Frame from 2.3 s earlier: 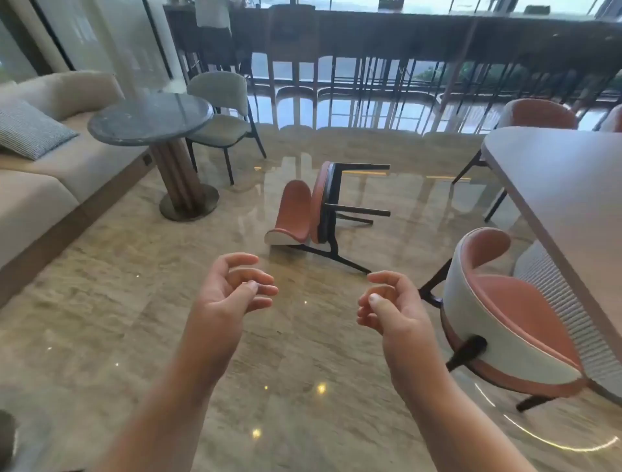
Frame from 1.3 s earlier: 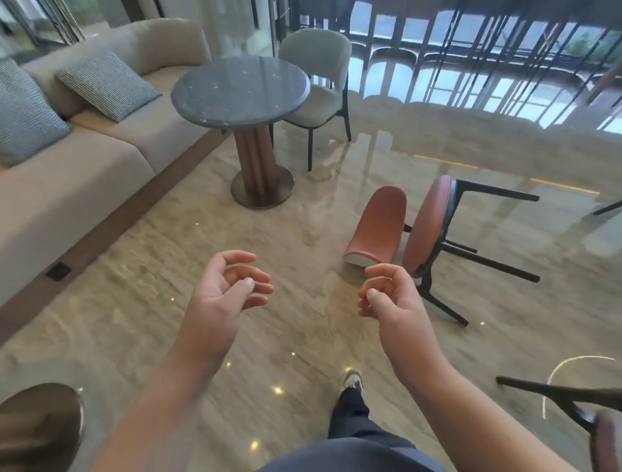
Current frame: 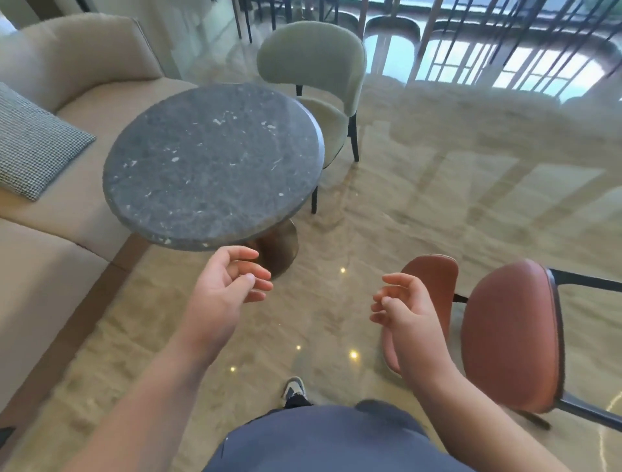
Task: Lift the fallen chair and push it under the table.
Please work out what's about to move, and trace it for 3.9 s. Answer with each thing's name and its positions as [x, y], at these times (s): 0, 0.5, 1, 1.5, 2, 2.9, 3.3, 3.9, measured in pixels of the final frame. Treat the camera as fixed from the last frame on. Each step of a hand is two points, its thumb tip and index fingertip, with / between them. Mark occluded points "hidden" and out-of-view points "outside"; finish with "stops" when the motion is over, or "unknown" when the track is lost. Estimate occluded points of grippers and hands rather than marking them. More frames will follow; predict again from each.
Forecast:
coral padded chair with black legs: [491, 331] [491, 331] [491, 331] [491, 331] [452, 340] [467, 340] [514, 340] outside
left hand: [244, 279]/[255, 259] [378, 190]/[393, 179] [424, 237]/[438, 235] [391, 283]/[394, 282] [393, 296]/[394, 294] [408, 290]/[407, 287] [455, 283]/[448, 279] [568, 288]/[558, 280]
right hand: [384, 303]/[379, 281] [445, 269]/[449, 252] [435, 307]/[442, 298] [379, 317]/[383, 319] [386, 332]/[384, 337] [404, 333]/[398, 339] [454, 338]/[440, 345] [581, 356]/[564, 367]

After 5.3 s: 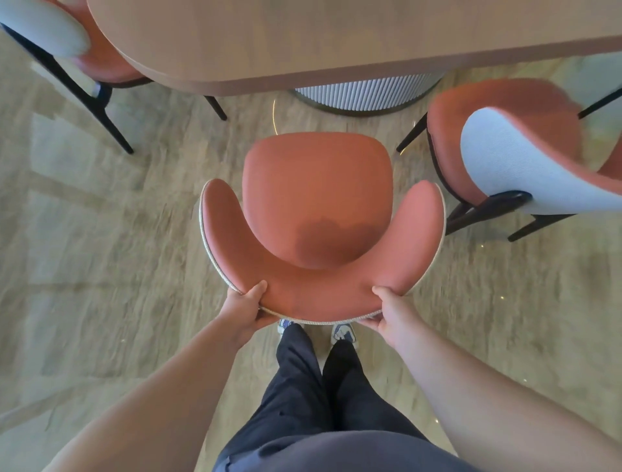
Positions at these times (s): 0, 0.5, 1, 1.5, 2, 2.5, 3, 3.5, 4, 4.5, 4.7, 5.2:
coral padded chair with black legs: [319, 238] [319, 231] [318, 231] [318, 232] [313, 229] [317, 229] [327, 232] [328, 230] [333, 202] [335, 188] stops
left hand: [265, 285]/[258, 286] [264, 263]/[245, 269] [248, 240]/[222, 205] [250, 243]/[228, 208] [269, 288]/[287, 268] [220, 216]/[197, 192] [240, 198]/[216, 201] [229, 192]/[221, 191] [236, 147]/[228, 148] [240, 119]/[232, 120] stops
right hand: [368, 288]/[375, 287] [376, 266]/[388, 278] [389, 257]/[430, 222] [398, 258]/[425, 226] [355, 314]/[345, 276] [427, 238]/[436, 213] [409, 201]/[441, 204] [420, 200]/[429, 199] [427, 141]/[436, 143] [427, 108]/[437, 110] [425, 102]/[438, 105] [421, 97]/[437, 102]

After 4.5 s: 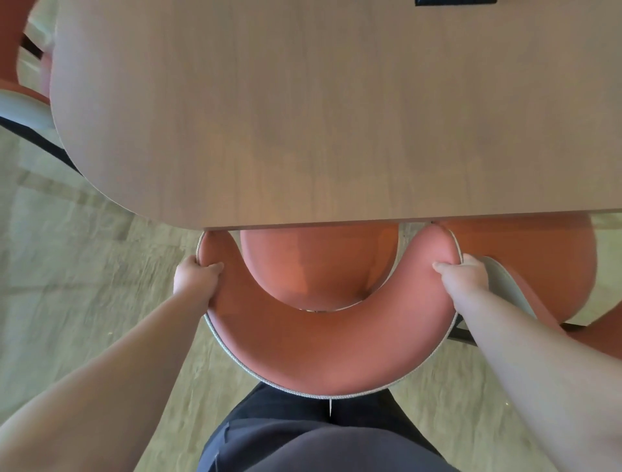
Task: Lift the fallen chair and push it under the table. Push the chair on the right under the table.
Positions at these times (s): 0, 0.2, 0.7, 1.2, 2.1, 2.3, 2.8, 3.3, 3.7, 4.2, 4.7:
coral padded chair with black legs: [326, 307] [325, 303] [323, 300] [321, 297] [301, 275] stops
coral padded chair with black legs: [539, 282] [539, 282] [539, 282] [539, 282] [539, 282] [539, 282] [539, 282] [537, 306] [532, 315] [545, 316] [554, 294]
left hand: [219, 263]/[211, 264] [220, 261]/[213, 262] [218, 255]/[209, 260] [212, 258]/[202, 241] [475, 336]/[493, 325] [582, 376]/[595, 362] [580, 339]/[572, 322] [554, 293]/[508, 274] [540, 292]/[499, 292] [523, 293]/[511, 291] [520, 250]/[513, 251]
right hand: [433, 263]/[444, 262] [431, 253]/[446, 252] [427, 245]/[444, 246] [440, 260]/[437, 246] outside outside outside outside outside outside outside

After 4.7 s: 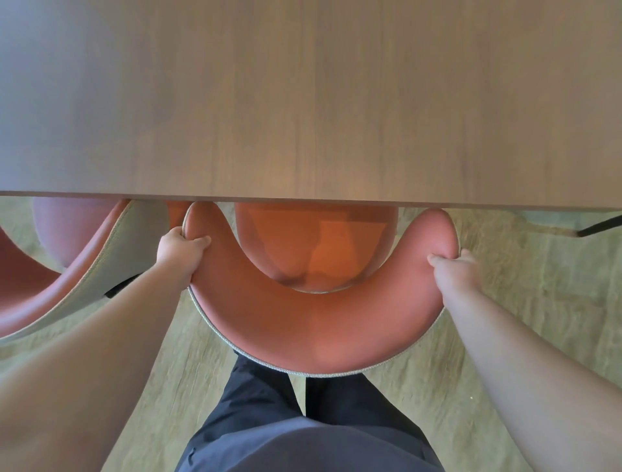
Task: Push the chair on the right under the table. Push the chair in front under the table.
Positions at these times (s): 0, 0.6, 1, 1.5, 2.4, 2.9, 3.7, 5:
coral padded chair with black legs: [319, 287] [319, 279] [319, 276] [319, 265] stops
left hand: [207, 235]/[199, 236] [213, 221]/[202, 221] [198, 233]/[198, 213] [189, 309]/[187, 295] outside unknown
right hand: [429, 254]/[442, 261] [425, 240]/[438, 243] [430, 252]/[448, 240] [405, 315]/[405, 282] outside outside outside outside

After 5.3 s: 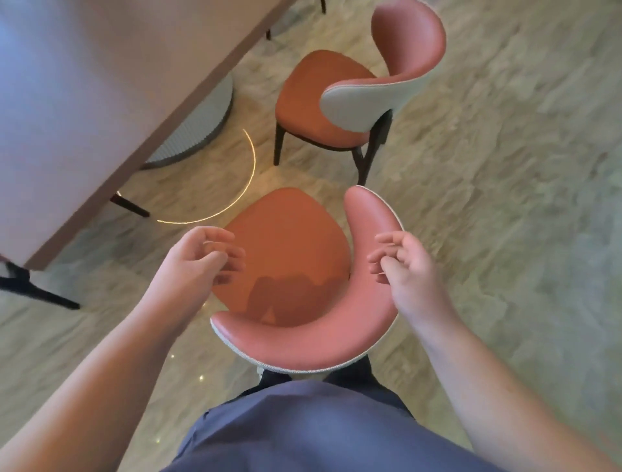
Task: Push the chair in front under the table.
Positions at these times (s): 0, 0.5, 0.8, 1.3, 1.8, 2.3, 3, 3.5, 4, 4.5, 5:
coral padded chair with black legs: [301, 282] [301, 282] [308, 282] [313, 285] [312, 283] [292, 260] [249, 221] [236, 204] [230, 201] [229, 199] [217, 187]
left hand: [213, 260]/[231, 241] [254, 315]/[251, 298] [271, 337]/[234, 326] [261, 326]/[241, 353] [257, 331]/[243, 342] [220, 306]/[210, 314] [163, 248]/[154, 256] [139, 219]/[130, 226] [134, 216]/[127, 224] [131, 212]/[124, 225] [138, 212]/[123, 224]
right hand: [389, 263]/[376, 243] [378, 209]/[366, 203] [374, 217]/[365, 192] [363, 221]/[378, 207] [369, 219]/[373, 209] [341, 181]/[343, 173] [277, 128]/[279, 123] [246, 107]/[247, 101] [232, 104]/[235, 98] [231, 104]/[237, 99] [239, 104]/[242, 97]

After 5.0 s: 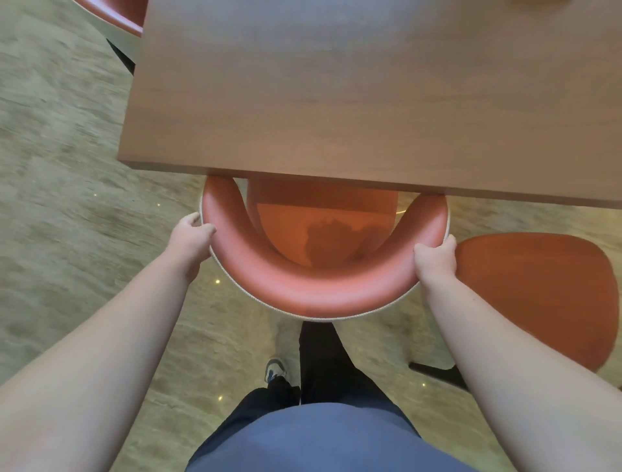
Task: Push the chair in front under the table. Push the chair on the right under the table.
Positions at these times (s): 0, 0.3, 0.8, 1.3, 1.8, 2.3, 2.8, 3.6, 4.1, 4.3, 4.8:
coral padded chair with black legs: [323, 248] [320, 232] stops
coral padded chair with black legs: [544, 297] [544, 297] [544, 297] [544, 297] [544, 297] [544, 297] [510, 337] [500, 342] [504, 327] [502, 316] [499, 296]
left hand: [212, 230]/[202, 215] [195, 284]/[201, 267] outside outside outside outside [599, 398]/[545, 365] [567, 391]/[541, 381] [574, 363]/[553, 350] [573, 340]/[549, 328] [557, 272]/[537, 261]
right hand: [420, 250]/[437, 241] [414, 289]/[420, 267] outside outside outside outside outside outside outside outside outside

